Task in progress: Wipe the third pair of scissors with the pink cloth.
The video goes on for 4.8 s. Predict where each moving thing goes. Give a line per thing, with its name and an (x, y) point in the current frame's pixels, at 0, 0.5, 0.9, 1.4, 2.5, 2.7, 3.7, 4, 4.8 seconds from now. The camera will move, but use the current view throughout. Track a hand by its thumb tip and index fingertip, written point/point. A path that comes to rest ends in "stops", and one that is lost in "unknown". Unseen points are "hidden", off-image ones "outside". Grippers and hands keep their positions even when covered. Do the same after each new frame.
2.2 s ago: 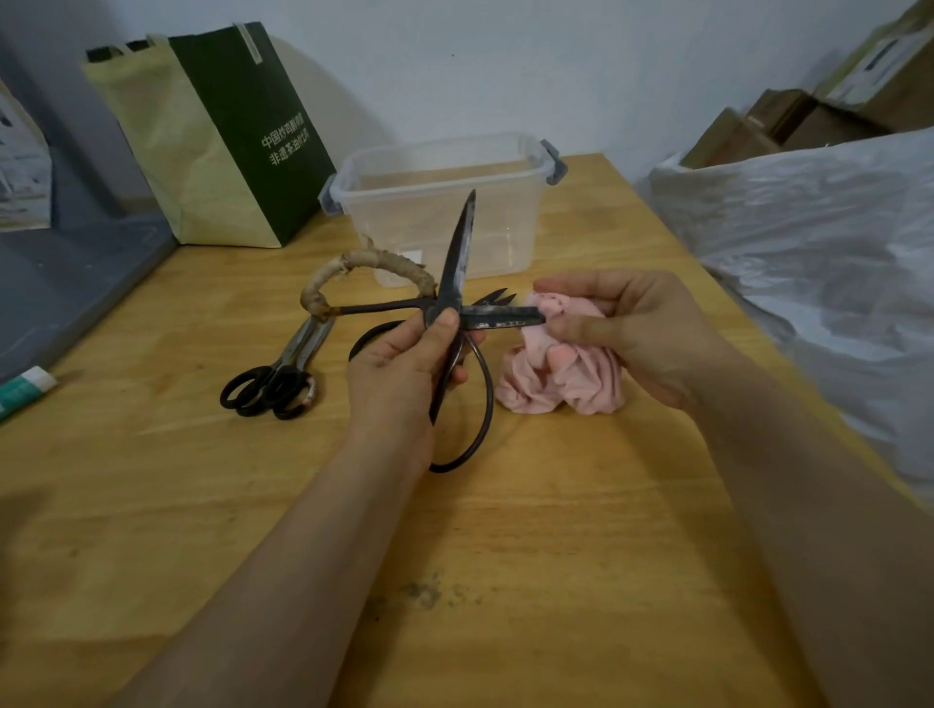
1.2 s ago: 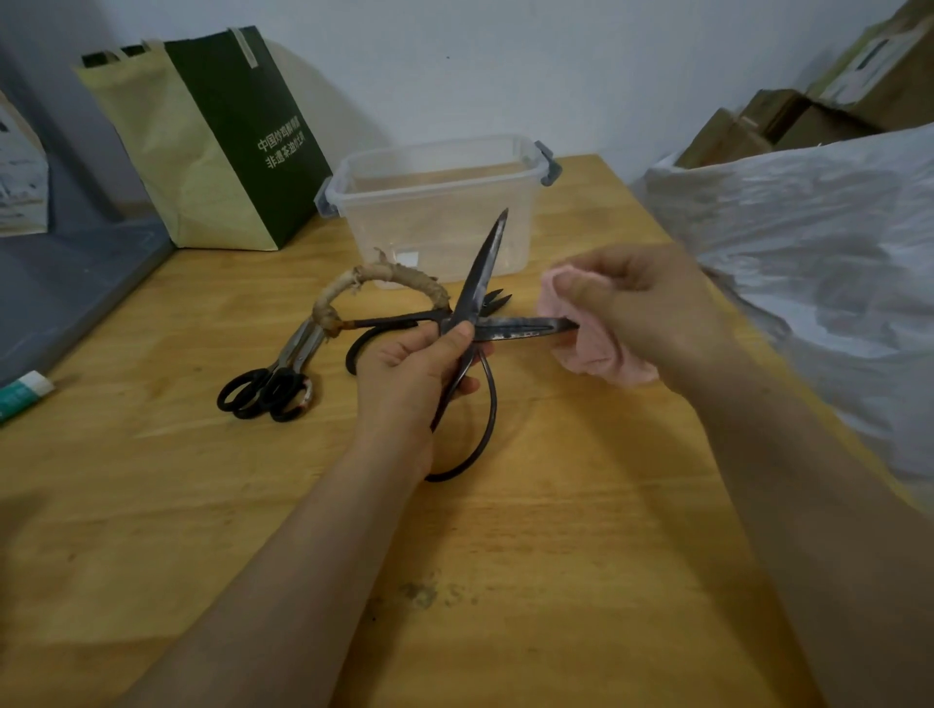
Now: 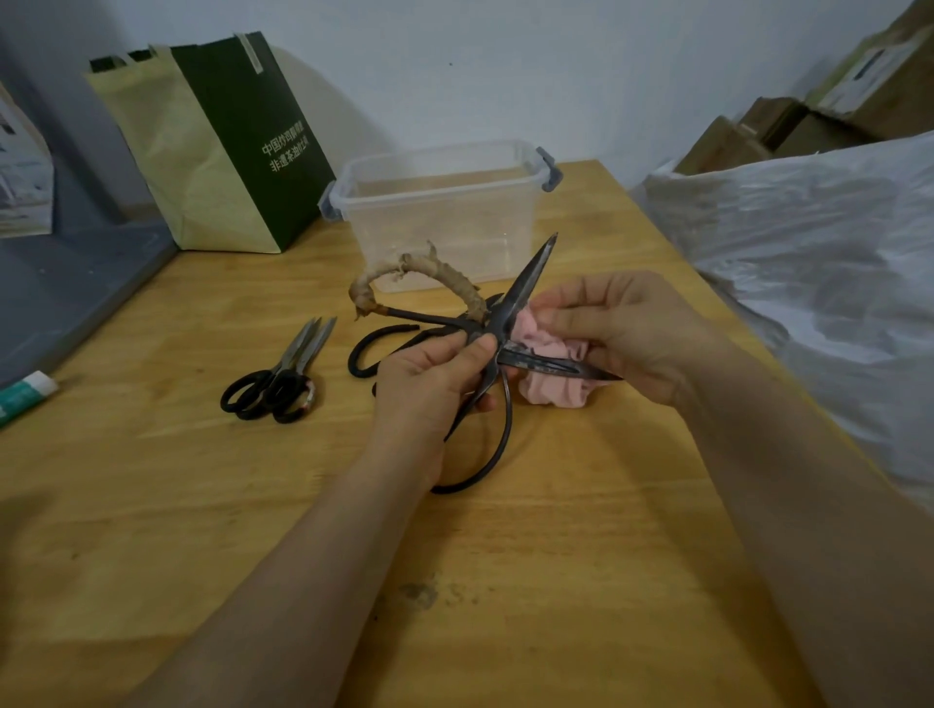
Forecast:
large scissors with twine-wrapped handle: (489, 336) (490, 333) (490, 334) (493, 337) (511, 355) (504, 342) (437, 307) (469, 283) (482, 275)
pink cloth: (553, 365) (553, 365) (551, 354) (561, 340) (593, 316) (585, 322) (526, 407) (532, 383) (547, 380)
left hand: (493, 343)/(501, 336) (495, 343)/(510, 344) (494, 343)/(507, 343) (499, 347)/(511, 345) (513, 360)/(528, 361) (507, 350)/(522, 351) (442, 308)/(458, 312) (455, 300)/(481, 314) (536, 333)/(492, 271)
right hand: (532, 321)/(533, 312) (502, 325)/(569, 302) (510, 302)/(580, 300) (525, 283)/(584, 299) (607, 249)/(652, 259) (590, 263)/(627, 270) (456, 368)/(462, 374) (499, 317)/(489, 325) (499, 304)/(487, 305)

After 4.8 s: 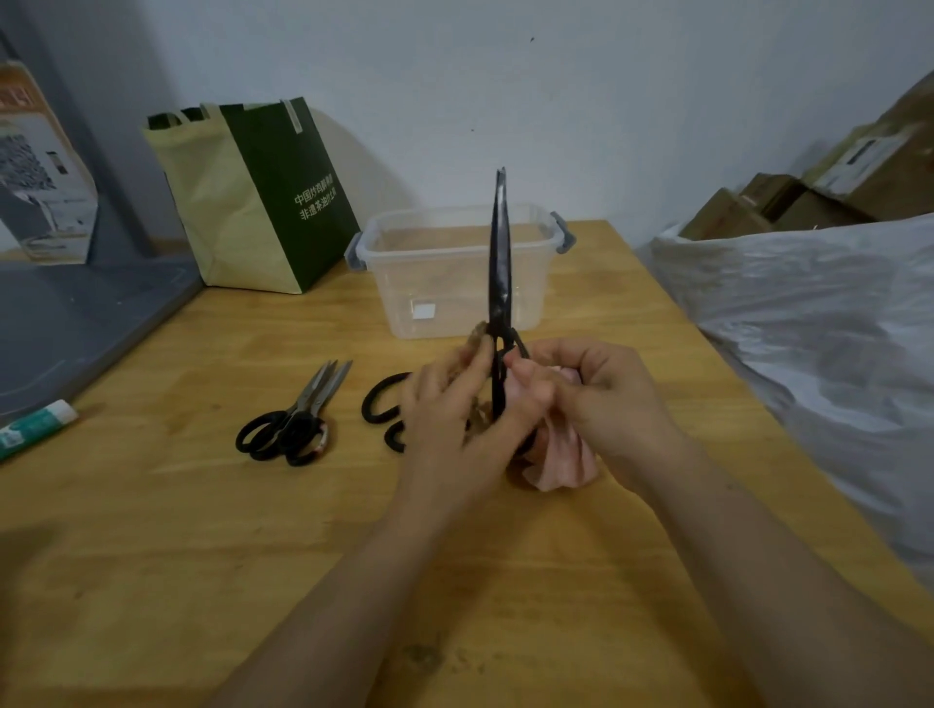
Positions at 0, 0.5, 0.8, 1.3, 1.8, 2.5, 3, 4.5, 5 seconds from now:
large scissors with twine-wrapped handle: (501, 336) (466, 331) (512, 356) (534, 387) (515, 379) (522, 381) (514, 378) (528, 407) (511, 376)
pink cloth: (559, 441) (609, 400) (568, 361) (561, 369) (532, 371) (570, 406) (566, 395) (571, 458) (594, 419)
left hand: (551, 396)/(509, 331) (478, 376)/(495, 341) (496, 376)/(524, 368) (539, 419)/(551, 383) (521, 407)/(529, 384) (525, 412)/(533, 385) (517, 411)/(521, 388) (529, 428)/(541, 412) (514, 416)/(518, 393)
right hand: (515, 364)/(504, 364) (605, 313)/(623, 276) (544, 321)/(538, 293) (523, 331)/(538, 341) (496, 364)/(504, 346) (522, 356)/(513, 339) (524, 356)/(521, 338) (500, 374)/(503, 371) (571, 339)/(574, 340)

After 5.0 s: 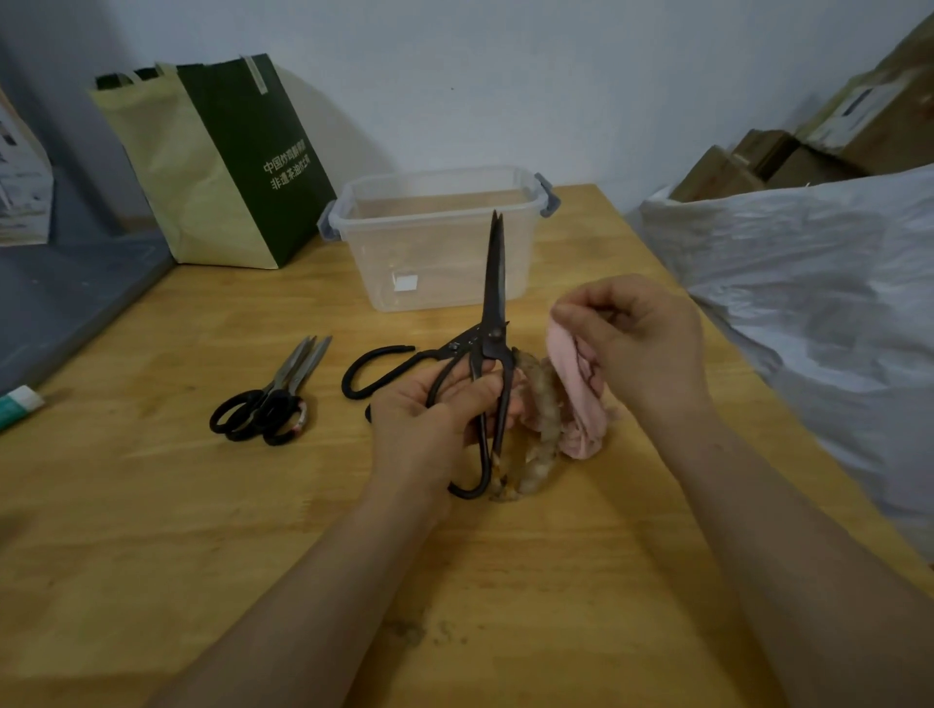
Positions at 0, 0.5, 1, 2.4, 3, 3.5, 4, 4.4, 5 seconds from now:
large scissors with twine-wrapped handle: (492, 345) (499, 355) (504, 350) (517, 317) (499, 369) (487, 368) (484, 362) (483, 362) (502, 379)
pink cloth: (578, 387) (529, 373) (536, 356) (589, 413) (574, 325) (539, 419) (534, 416) (547, 418) (592, 435)
left hand: (496, 386)/(499, 363) (500, 387)/(508, 368) (503, 389)/(512, 368) (471, 332)/(439, 309) (504, 396)/(509, 382) (496, 395)/(507, 382) (496, 384)/(502, 374) (498, 390)/(508, 384) (508, 402)/(519, 398)
right hand: (554, 304)/(556, 305) (499, 328)/(503, 322) (509, 307)/(518, 314) (550, 324)/(538, 341) (581, 306)/(544, 251) (499, 357)/(478, 348) (478, 350)/(494, 358) (491, 348)/(481, 332) (539, 334)/(526, 330)

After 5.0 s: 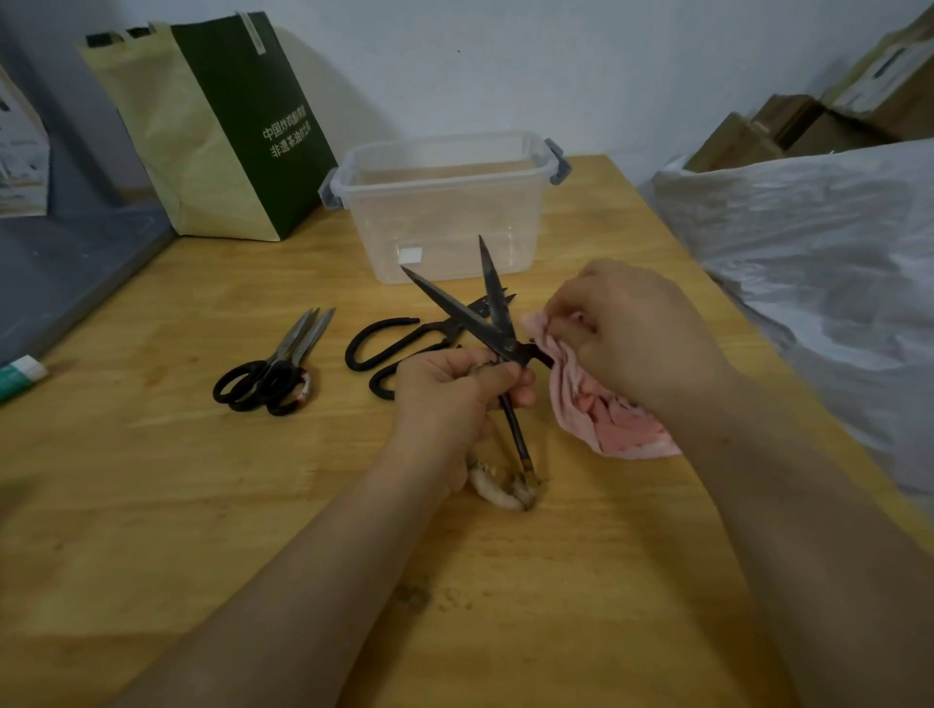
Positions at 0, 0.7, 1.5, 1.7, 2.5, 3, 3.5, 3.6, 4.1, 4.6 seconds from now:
large scissors with twine-wrapped handle: (509, 349) (491, 338) (477, 332) (476, 329) (487, 333) (482, 327) (478, 335) (479, 329) (482, 326) (490, 331)
pink cloth: (601, 407) (541, 388) (632, 378) (633, 377) (566, 397) (552, 396) (545, 409) (544, 404) (560, 412) (572, 420)
left hand: (515, 372)/(527, 368) (509, 368)/(519, 351) (484, 362)/(509, 366) (489, 360)/(510, 365) (480, 327)/(507, 348) (480, 332)/(500, 361) (460, 325)/(496, 354) (458, 321)/(499, 348) (458, 329)/(490, 353) (456, 314)/(503, 349)
right hand: (549, 303)/(534, 300) (508, 316)/(503, 317) (475, 331)/(495, 337) (481, 320)/(495, 323) (507, 344)/(496, 309) (487, 311)/(501, 321) (476, 319)/(490, 328) (484, 301)/(496, 316) (495, 330)/(490, 315) (505, 343)/(505, 333)

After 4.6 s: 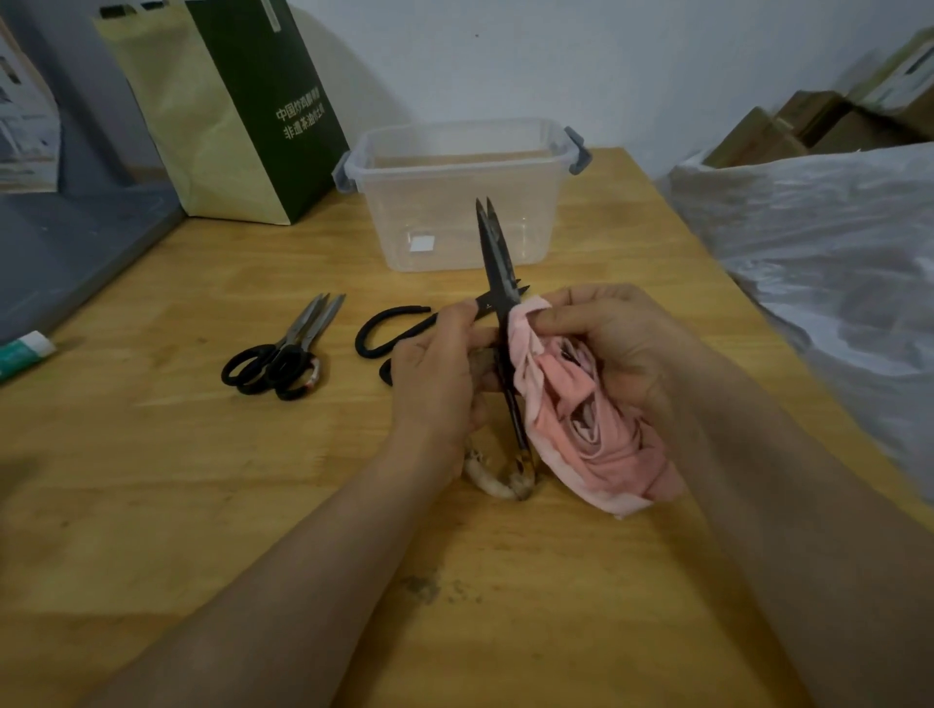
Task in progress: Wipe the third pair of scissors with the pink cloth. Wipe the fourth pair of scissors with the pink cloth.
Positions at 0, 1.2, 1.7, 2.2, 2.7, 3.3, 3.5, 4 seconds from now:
large scissors with twine-wrapped handle: (506, 321) (504, 314) (500, 304) (509, 320) (424, 279) (281, 330) (287, 351) (274, 352)
black iron scissors with open loop handles: (423, 323) (423, 323) (423, 323) (423, 323) (423, 323) (423, 323) (423, 323) (479, 310)
pink cloth: (587, 415) (569, 433) (571, 425) (585, 418) (592, 376) (564, 399) (563, 398) (568, 388)
left hand: (473, 302)/(519, 340) (447, 279)/(526, 346) (463, 280)/(500, 372) (442, 277)/(523, 332) (474, 279)/(465, 289) (319, 331)/(290, 328) (314, 326)/(280, 321) (477, 375)/(447, 353)
right hand: (521, 334)/(521, 323) (494, 338)/(503, 351) (496, 304)/(519, 352) (537, 309)/(526, 317) (578, 280)/(581, 288) (537, 320)/(522, 318) (544, 315)/(529, 314) (579, 286)/(555, 287)

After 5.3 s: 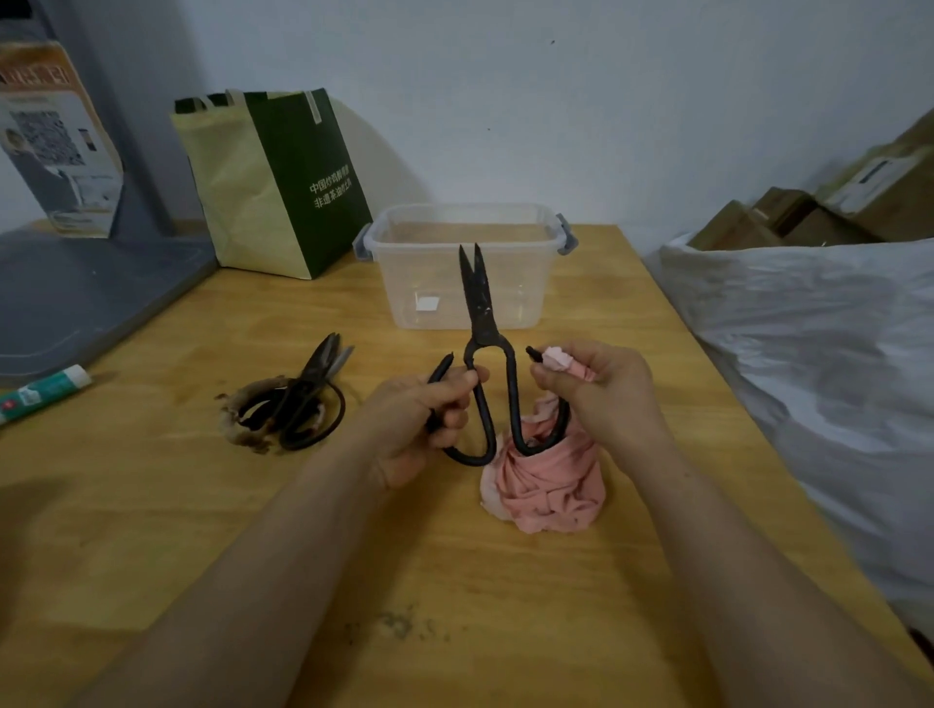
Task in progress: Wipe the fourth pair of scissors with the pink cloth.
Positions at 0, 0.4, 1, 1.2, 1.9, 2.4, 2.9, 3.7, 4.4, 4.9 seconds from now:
black iron scissors with open loop handles: (487, 347) (453, 344) (456, 317) (466, 318) (361, 375) (389, 376) (426, 387) (430, 407) stops
pink cloth: (546, 470) (562, 459) (559, 461) (557, 461) (551, 468) (552, 406) (538, 395) (507, 426) (499, 396) (489, 380)
left hand: (478, 382)/(492, 382) (447, 377)/(443, 365) (371, 309)/(393, 312) (412, 341)/(448, 346) (437, 371)/(451, 366) (447, 364)/(453, 357) (478, 389)/(491, 369) (485, 408)/(501, 396) (489, 390)/(506, 376) (495, 398)/(508, 374)
right hand: (531, 365)/(532, 351) (544, 356)/(547, 340) (538, 352)/(545, 343) (543, 350)/(550, 345) (518, 417)/(528, 405) (551, 360)/(560, 372) (525, 351)/(522, 298) (473, 387)/(470, 377) (468, 373)/(469, 375) (480, 365)/(480, 369)

